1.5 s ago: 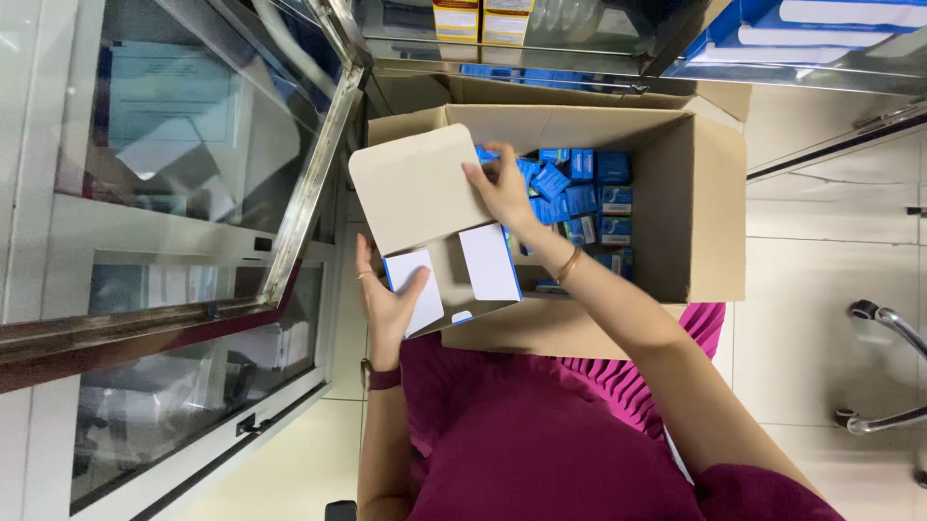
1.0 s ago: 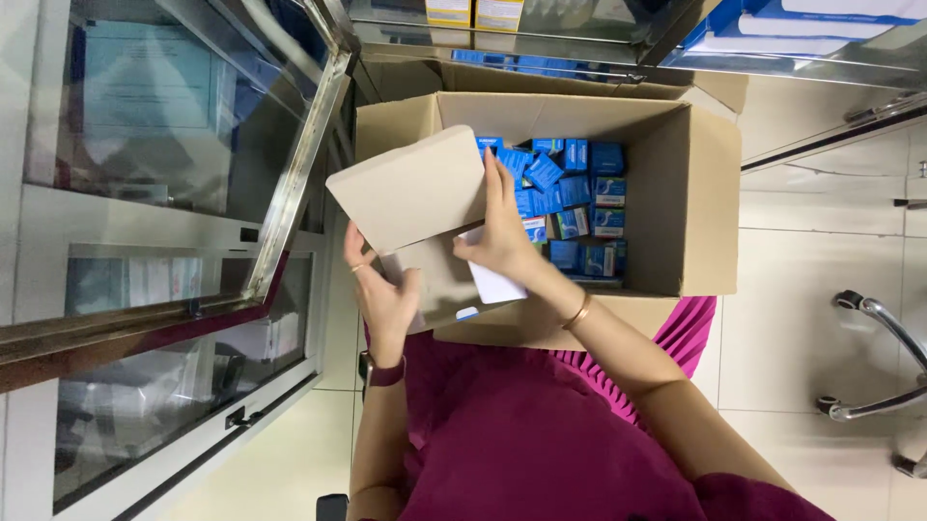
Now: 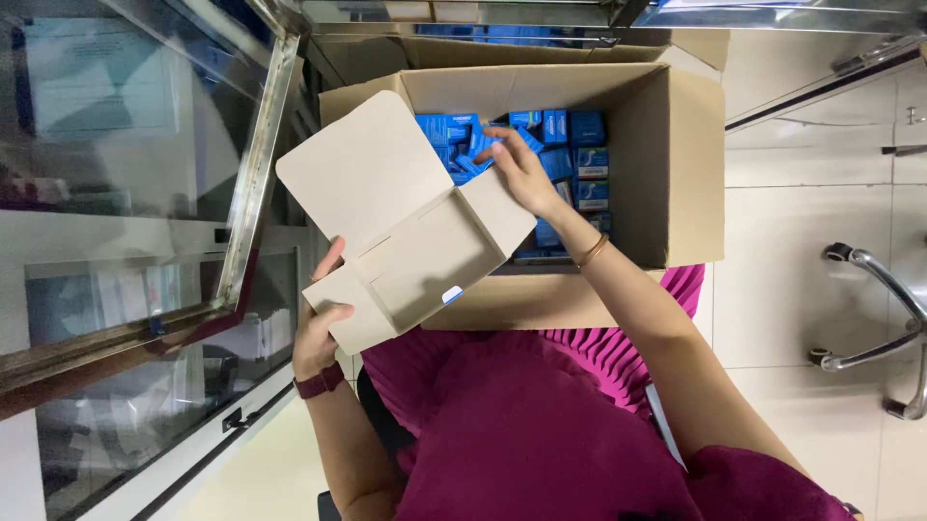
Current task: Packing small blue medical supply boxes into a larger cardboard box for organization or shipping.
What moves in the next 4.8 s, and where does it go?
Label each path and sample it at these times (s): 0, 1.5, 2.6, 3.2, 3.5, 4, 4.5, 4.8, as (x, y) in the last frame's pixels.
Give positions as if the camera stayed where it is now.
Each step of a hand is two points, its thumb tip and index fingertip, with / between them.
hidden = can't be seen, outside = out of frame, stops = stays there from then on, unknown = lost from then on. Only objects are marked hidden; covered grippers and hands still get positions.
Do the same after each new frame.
white carton with hinged lid: (406, 232) (383, 218) (380, 215) (386, 208) (389, 208) (379, 208) stops
small blue medical box: hidden (474, 249) (368, 258) stops
small blue medical box: hidden hidden hidden hidden hidden (559, 235) (422, 239) (420, 258)
left hand: (347, 313)/(341, 243) (360, 294)/(332, 244) stops
right hand: (494, 146)/(485, 133) (499, 257)/(456, 222) (398, 266)/(380, 237) (587, 225)/(563, 197) (579, 235)/(559, 212) (566, 233)/(562, 208) (422, 231)/(408, 217) (423, 241)/(420, 228)

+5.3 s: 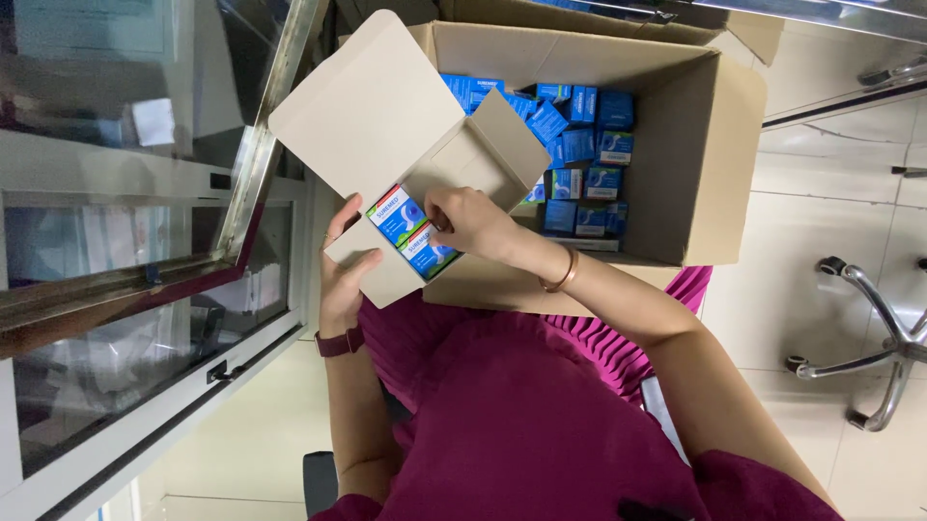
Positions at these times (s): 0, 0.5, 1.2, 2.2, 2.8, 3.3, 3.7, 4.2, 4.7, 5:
small blue medical box: (603, 182) (597, 183) (593, 183) (425, 183) (430, 185) (429, 181) (424, 182) stops
small blue medical box: (565, 184) (565, 184) (565, 184) (565, 184) (565, 184) (565, 184) (557, 182) (569, 174) (485, 188) (477, 209)
right hand: (433, 242)/(437, 222) (583, 193)/(590, 178) (581, 205)/(589, 173) (435, 193)/(445, 165) (446, 215)/(443, 169) (573, 185)/(582, 161) (547, 193)/(579, 164) (559, 190)/(573, 161) (476, 203)/(463, 175) (469, 206)/(462, 196)

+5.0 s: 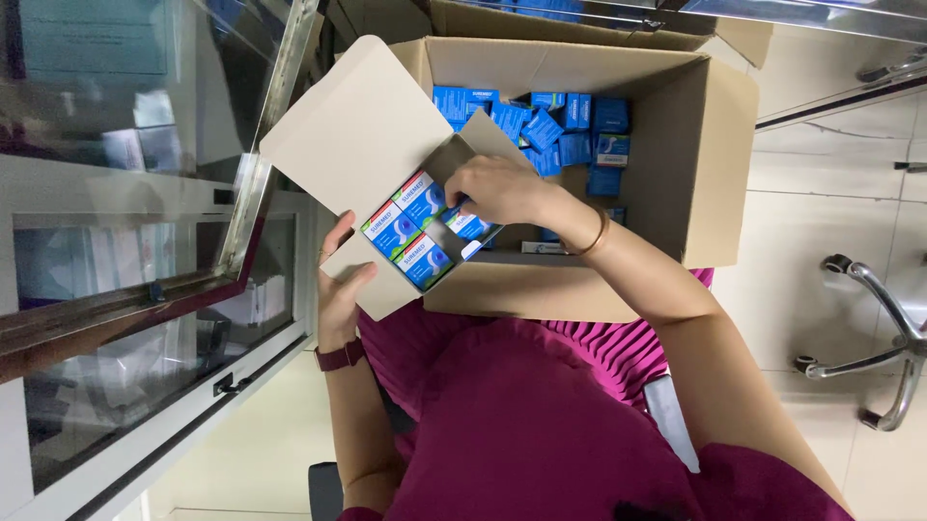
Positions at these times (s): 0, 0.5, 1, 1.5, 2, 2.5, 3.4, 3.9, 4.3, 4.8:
small blue medical box: (466, 221) (453, 231) (465, 230) (460, 229) (453, 232) (452, 232) (450, 234) (465, 227) stops
small blue medical box: (559, 223) (559, 223) (559, 223) (559, 223) (531, 228) (498, 207) (444, 171) (460, 169) stops
right hand: (464, 215)/(457, 205) (455, 209)/(448, 189) (567, 208)/(564, 192) (564, 221)/(559, 209) (565, 238)/(554, 209) (440, 251)/(417, 229) (469, 181)/(450, 173) (575, 205)/(576, 195) (595, 220)/(582, 208) (593, 238)/(560, 207)

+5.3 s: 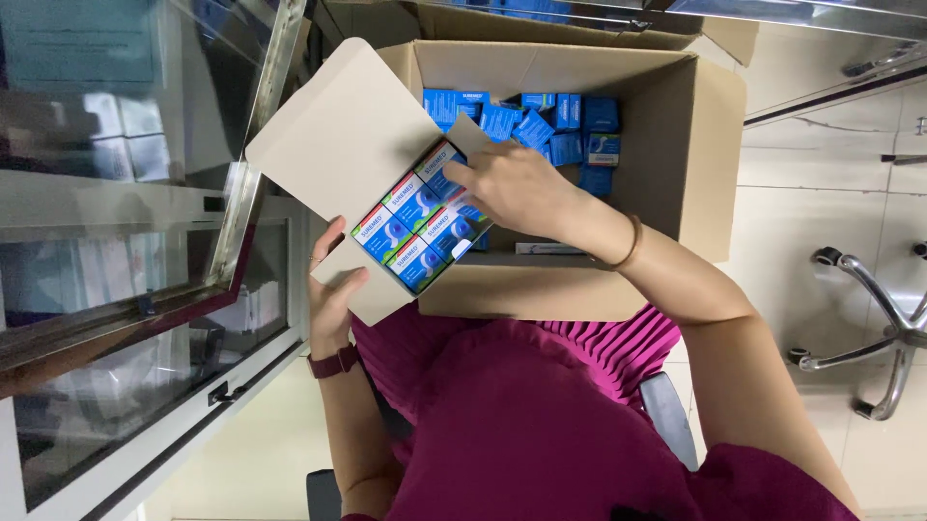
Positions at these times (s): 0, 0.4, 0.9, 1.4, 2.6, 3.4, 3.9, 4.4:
small blue medical box: (471, 207) (471, 209) (471, 210) (465, 204) (475, 211) (451, 215) (470, 214) (475, 203)
right hand: (475, 195)/(463, 175) (478, 182)/(470, 178) (473, 199)/(466, 191) (457, 229)/(476, 182) (486, 211)/(474, 196) (480, 228)/(436, 199) (495, 223)/(462, 198) (507, 191)/(534, 149)

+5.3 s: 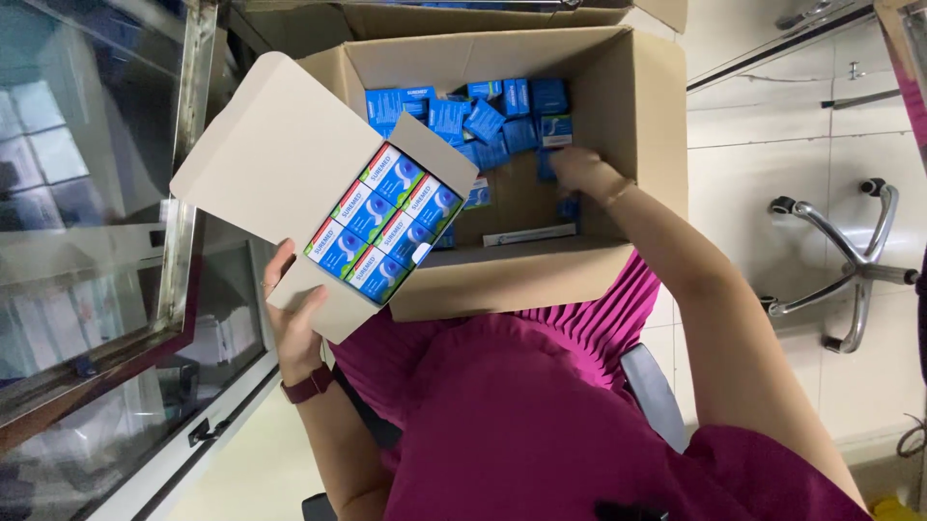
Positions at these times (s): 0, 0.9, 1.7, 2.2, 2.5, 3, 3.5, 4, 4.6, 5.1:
small blue medical box: (403, 237) (398, 245) (398, 242) (398, 241) (395, 241) (398, 242) (394, 254) (390, 255) (385, 257) hidden
small blue medical box: (391, 174) (387, 181) (383, 181) (386, 177) (382, 177) (384, 177) (373, 170) (383, 175) (384, 175) (375, 173)
small blue medical box: (568, 207) (443, 266) (319, 261) stops
small blue medical box: (477, 194) (477, 194) (477, 194) (477, 194) (471, 204) (504, 238) (388, 235) (388, 259) (385, 255) (392, 231)
right hand: (559, 196)/(565, 177) (456, 258)/(429, 238) (359, 267)/(326, 234) (499, 198)/(494, 178) (472, 210)/(458, 173) (517, 242)/(505, 231) (423, 239)/(368, 208) (424, 255)/(371, 241) (394, 282)/(373, 232) (392, 231)/(382, 206)

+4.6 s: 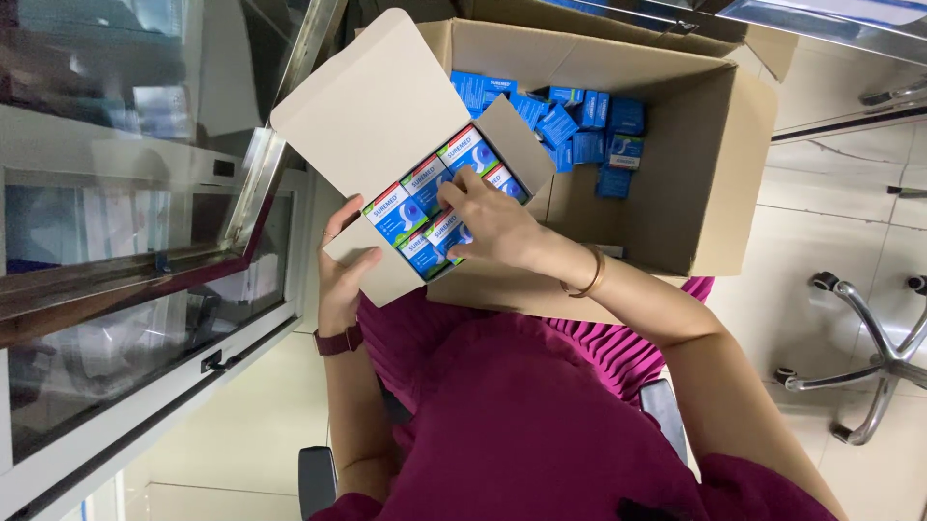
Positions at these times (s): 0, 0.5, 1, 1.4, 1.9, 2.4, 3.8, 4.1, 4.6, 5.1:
small blue medical box: (448, 232) hidden hidden hidden (462, 221) (469, 221) stops
small blue medical box: (452, 229) (465, 206) (467, 231) (432, 251) (426, 252) (437, 247) stops
small blue medical box: (624, 152) (624, 152) (624, 152) (624, 152) (624, 152) (629, 143) (446, 177) stops
right hand: (453, 257)/(446, 203) (465, 207)/(463, 180) (473, 227)/(469, 203) (434, 248)/(440, 217) (536, 244)/(535, 240) (621, 171)/(622, 140) (464, 182)/(476, 156) (456, 190)/(465, 173) (584, 242)/(571, 232) (475, 200)/(468, 156)

